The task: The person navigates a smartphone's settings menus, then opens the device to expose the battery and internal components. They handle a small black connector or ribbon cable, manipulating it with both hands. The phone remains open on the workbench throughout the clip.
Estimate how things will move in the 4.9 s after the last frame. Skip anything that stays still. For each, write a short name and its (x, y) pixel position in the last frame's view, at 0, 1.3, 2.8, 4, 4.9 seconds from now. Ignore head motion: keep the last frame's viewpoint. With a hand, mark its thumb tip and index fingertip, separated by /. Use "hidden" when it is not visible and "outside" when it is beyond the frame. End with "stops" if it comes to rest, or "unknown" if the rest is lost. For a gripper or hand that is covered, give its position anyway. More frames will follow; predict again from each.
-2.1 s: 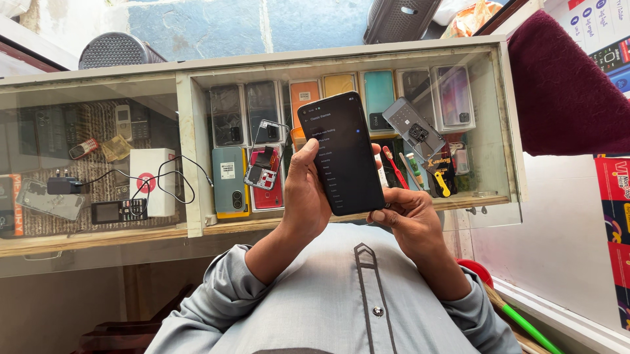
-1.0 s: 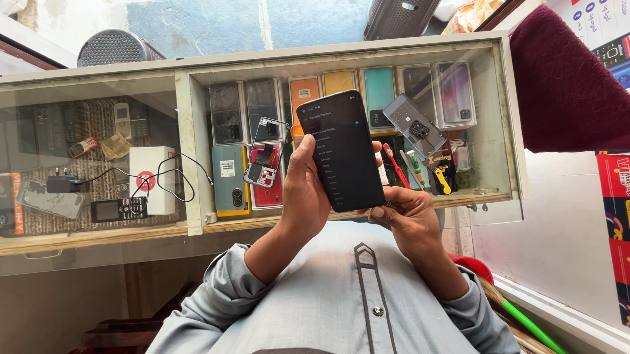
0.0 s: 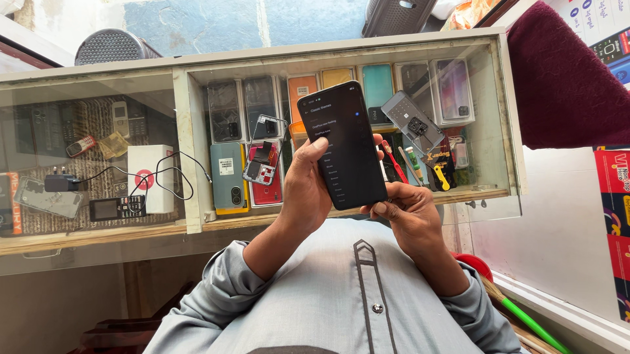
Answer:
black smartphone with back cover removed: (343, 146) (368, 131) (363, 130) stops
left hand: (323, 140)/(362, 125) (355, 187)/(370, 132) (352, 181)/(363, 130) (360, 183)/(365, 132) (352, 182)/(363, 128)
right hand: (379, 206)/(373, 199) (399, 196)/(392, 187) stops

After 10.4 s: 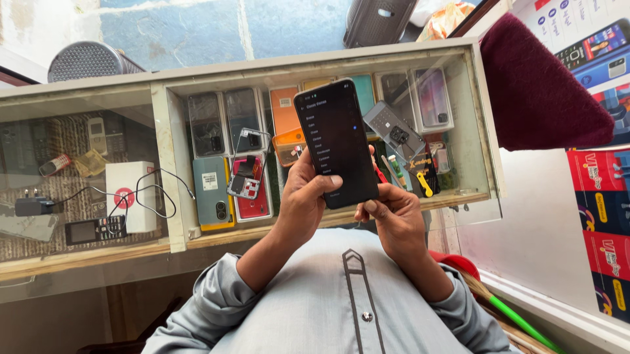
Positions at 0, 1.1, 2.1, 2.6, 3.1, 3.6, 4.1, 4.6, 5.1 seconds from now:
black smartphone with back cover removed: (337, 144) (335, 140) (337, 145) (338, 146) (338, 148) (327, 149) (287, 184) (291, 181) (306, 165)
left hand: (337, 182)/(345, 141) (331, 167)/(342, 141) (326, 164)/(342, 139) (316, 159)/(342, 138) (312, 160)/(345, 139) (308, 194)/(338, 153) (295, 242)/(335, 159) (296, 230)/(338, 162) (315, 194)/(330, 151)
right hand: (371, 204)/(364, 197) (365, 201)/(363, 180) (364, 197)/(359, 184) (363, 199)/(357, 181) (382, 196)/(358, 190) (371, 234)/(378, 209) (327, 293)/(343, 266) (325, 287)/(342, 266) (359, 236)/(367, 221)

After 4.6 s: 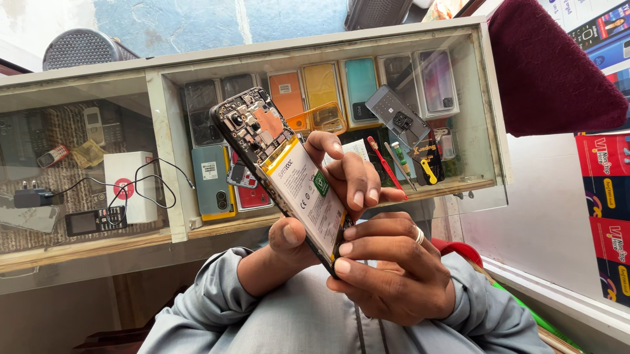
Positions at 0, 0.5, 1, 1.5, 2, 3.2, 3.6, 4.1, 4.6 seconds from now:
black smartphone with back cover removed: (289, 175) (305, 157) (325, 126) stops
left hand: (295, 228)/(339, 154) (315, 189)/(331, 142) (333, 183)/(333, 133) (327, 155)/(331, 123) (328, 179)/(330, 123) stops
right hand: (327, 285)/(344, 265) (362, 232)/(371, 215) (406, 197)/(396, 183) (404, 188)/(394, 172) (406, 191)/(396, 177) (409, 189)/(399, 176) (408, 189)/(396, 177) (408, 188)/(393, 171) (407, 189)/(397, 174)

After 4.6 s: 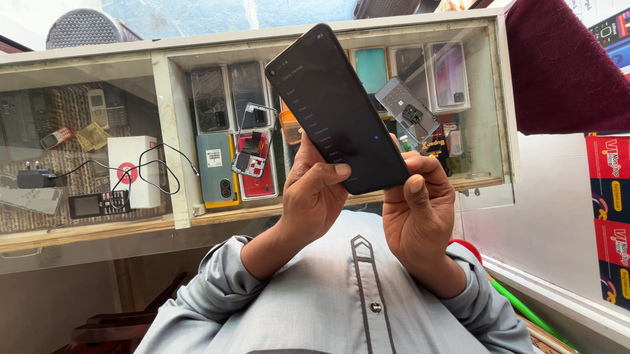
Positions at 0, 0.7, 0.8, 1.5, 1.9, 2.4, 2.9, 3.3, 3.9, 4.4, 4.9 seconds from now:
black smartphone with back cover removed: (338, 112) (338, 109) (340, 108) (339, 110) (340, 110) (345, 109) (346, 108) (346, 106) (350, 104) (332, 134) (345, 151)
left hand: (342, 170)/(344, 113) (330, 156)/(343, 107) (328, 153)/(343, 106) (324, 151)/(341, 106) (324, 150)/(342, 106) (329, 149)/(349, 109) (330, 150)/(349, 111) (331, 149)/(350, 111) (349, 156)/(346, 98) (334, 146)/(359, 106) (319, 144)/(377, 125)
right hand: (418, 181)/(409, 166) (419, 179)/(410, 165) (420, 178)/(411, 164) (420, 178)/(411, 165) (419, 178)/(410, 165) (422, 177)/(415, 163) (425, 174)/(416, 161) (425, 172)/(415, 159) (423, 172)/(414, 158) (355, 207)/(373, 182) (380, 207)/(398, 183)

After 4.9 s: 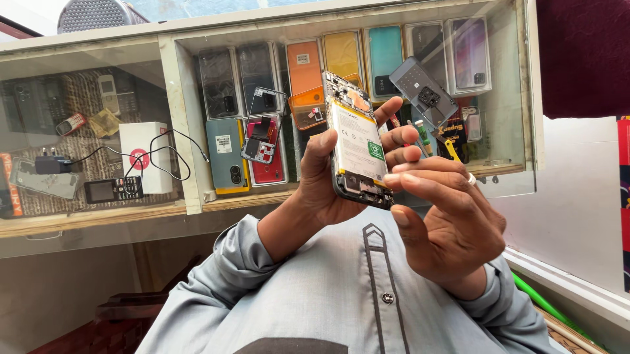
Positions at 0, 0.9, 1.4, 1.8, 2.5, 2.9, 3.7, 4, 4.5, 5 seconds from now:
black smartphone with back cover removed: (354, 141) (349, 140) (345, 138) (339, 134) (340, 134) (339, 135) (344, 134) (347, 139) (351, 142) (344, 134)
left hand: (327, 133)/(389, 111) (317, 130)/(386, 106) (321, 145)/(381, 105) (337, 151)/(374, 96) (359, 159)/(360, 93) (356, 160)/(360, 97) (349, 147)/(370, 107) (357, 152)/(367, 116) (361, 156)/(369, 120) (353, 147)/(363, 113)
right hand: (392, 201)/(412, 175) (385, 213)/(399, 194) (375, 193)/(381, 188) (363, 194)/(367, 186) (373, 198)/(376, 192) (371, 200)/(373, 190) (369, 193)/(371, 186) (377, 194)/(374, 185) (377, 201)/(379, 192) (374, 193)/(385, 197)

